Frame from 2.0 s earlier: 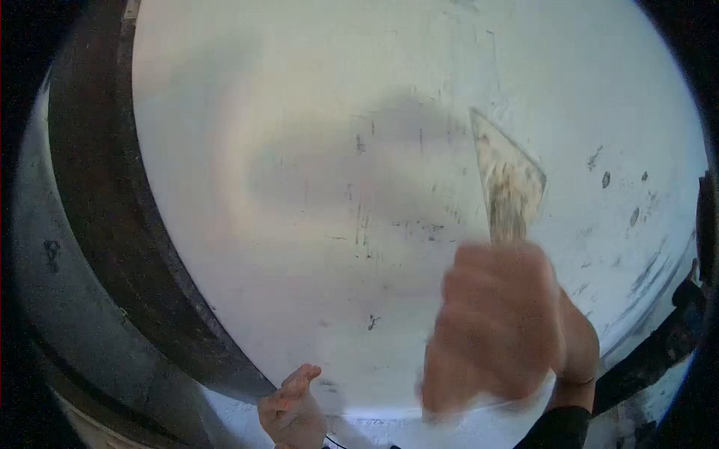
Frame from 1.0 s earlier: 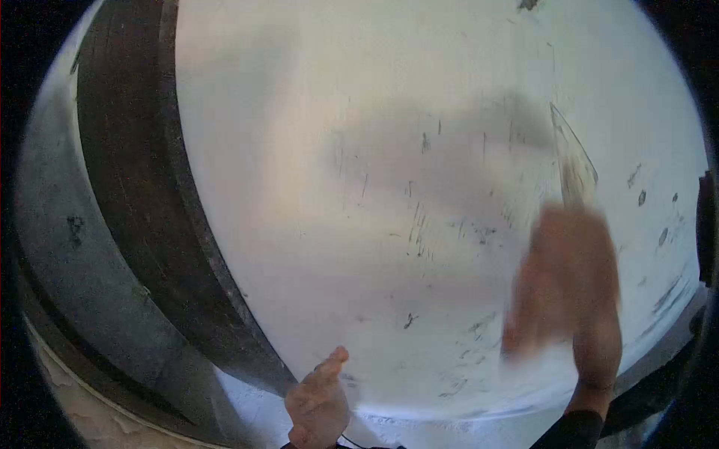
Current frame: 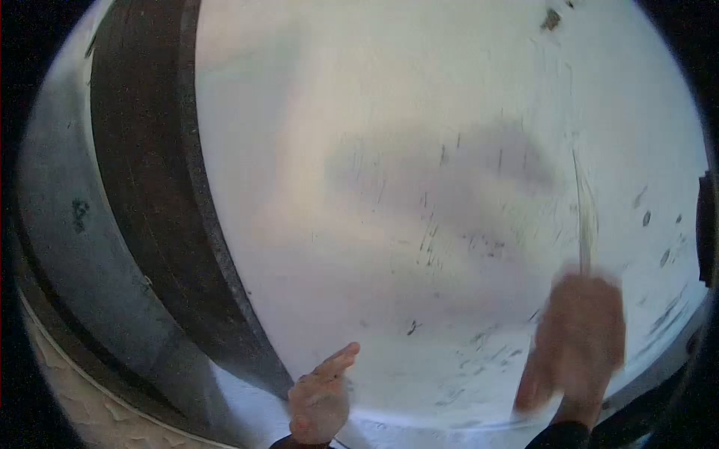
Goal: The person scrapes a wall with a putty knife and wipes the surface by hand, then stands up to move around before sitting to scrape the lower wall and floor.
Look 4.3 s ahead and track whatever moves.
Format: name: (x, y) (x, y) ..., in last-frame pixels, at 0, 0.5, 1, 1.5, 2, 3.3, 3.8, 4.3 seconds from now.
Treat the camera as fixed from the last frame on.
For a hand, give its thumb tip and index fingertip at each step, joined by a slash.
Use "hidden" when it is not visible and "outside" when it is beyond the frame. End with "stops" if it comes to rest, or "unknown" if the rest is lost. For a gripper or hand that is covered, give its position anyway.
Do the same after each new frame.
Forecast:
metal putty knife with orange handle: (585, 247) (611, 217) (618, 153) (637, 157) (531, 390) (455, 431) (473, 435) (485, 437)
left hand: (295, 424)/(324, 377) (395, 423)/(399, 293) (440, 355)/(433, 194) (381, 420)/(435, 196) (415, 424)/(475, 372) outside/(423, 438) unknown
right hand: (578, 243)/(589, 234) (588, 209)/(595, 213) (594, 202)/(603, 203) (622, 213)/(622, 193) (548, 435)/(535, 432) outside unknown

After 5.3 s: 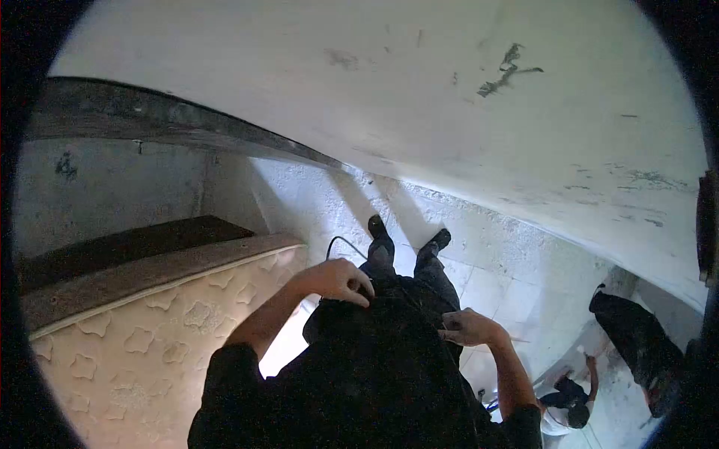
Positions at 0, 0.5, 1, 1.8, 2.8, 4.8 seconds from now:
metal putty knife with orange handle: (452, 326) (466, 293) (474, 283) (474, 323) (434, 284) (378, 282)
left hand: (369, 303)/(372, 293) (376, 313)/(377, 305) (375, 270)/(374, 264) (341, 290)/(338, 301) (247, 150)/(211, 117) unknown
right hand: (441, 331)/(451, 328) (460, 292)/(463, 297) (473, 282)/(477, 288) (498, 277)/(495, 289) (476, 326)/(464, 322) (385, 277)/(385, 291)

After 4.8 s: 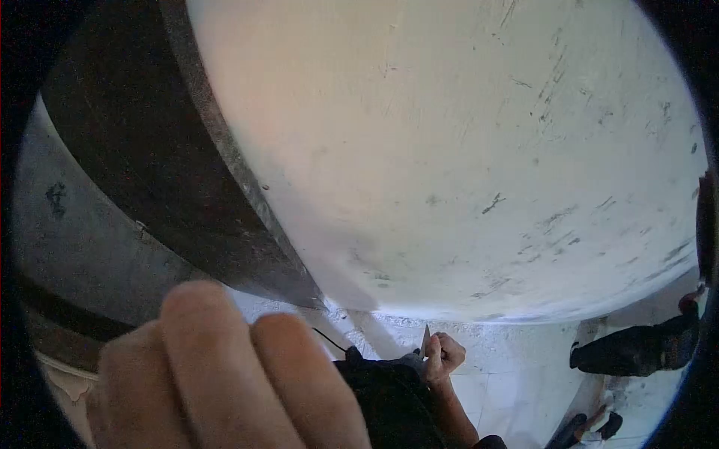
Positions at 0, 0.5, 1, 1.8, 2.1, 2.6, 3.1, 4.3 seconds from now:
metal putty knife with orange handle: (427, 343) (435, 339) (492, 347) (546, 336) (548, 340) (551, 341) (553, 342) (680, 253)
left hand: outside (377, 358)/(353, 396) (623, 356)/(589, 378) (651, 306)/(641, 322) (663, 358)/(660, 361) unknown
right hand: (433, 336)/(431, 351) (438, 339)/(438, 352) (503, 340)/(495, 356) (555, 326)/(549, 342) (560, 327)/(554, 343) unknown

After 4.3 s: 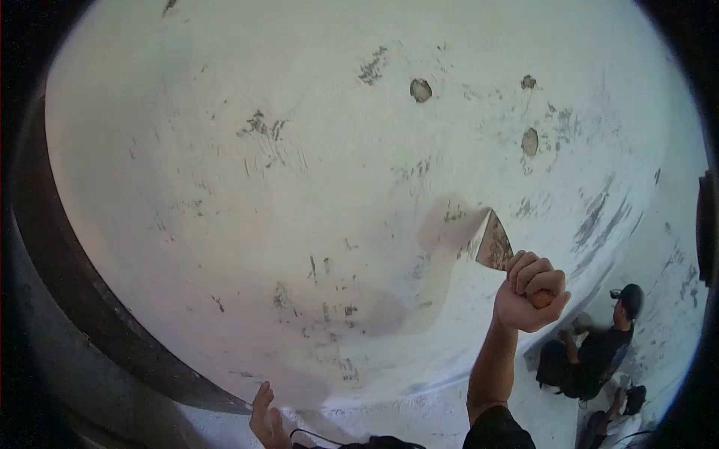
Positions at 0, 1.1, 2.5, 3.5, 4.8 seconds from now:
metal putty knife with orange handle: (503, 256) (510, 275) (526, 207) (526, 105) (528, 111)
left hand: (275, 410)/(271, 394) (274, 398)/(282, 383) (295, 397)/(293, 377) (240, 402)/(244, 383) (228, 430)/(231, 416)
right hand: (573, 295)/(535, 298) (577, 264)/(559, 285) (487, 269)/(498, 276) (496, 139)/(513, 155) (496, 134)/(509, 153)

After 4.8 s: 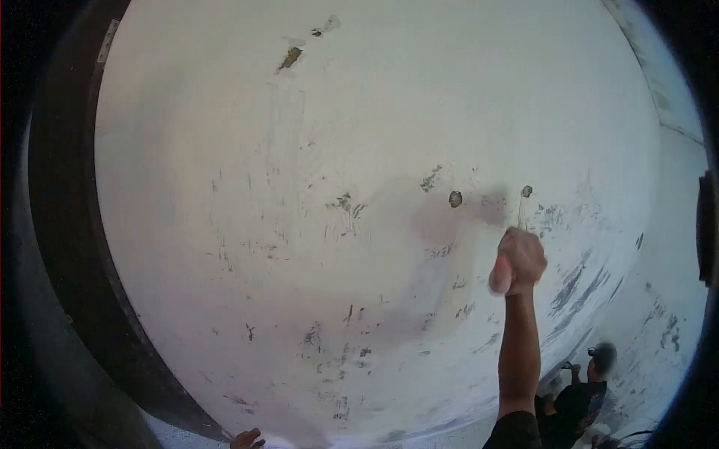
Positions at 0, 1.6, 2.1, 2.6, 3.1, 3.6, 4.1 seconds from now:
metal putty knife with orange handle: (521, 222) (547, 230) (567, 222) (584, 215) (599, 208) (602, 196) (606, 207)
left hand: (244, 444)/(245, 431) outside unknown
right hand: (499, 236)/(505, 248) (546, 227)/(547, 243) unknown

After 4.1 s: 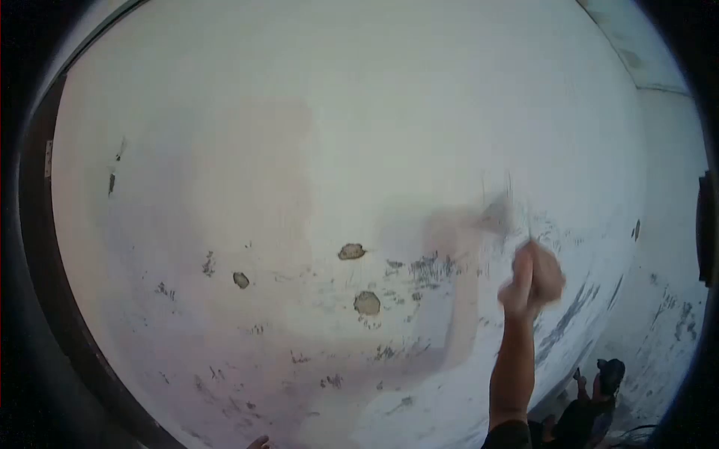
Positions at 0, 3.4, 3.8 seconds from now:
metal putty knife with orange handle: (529, 236) (555, 387) hidden
right hand: (511, 224)/(514, 250) (550, 417)/(547, 415) unknown

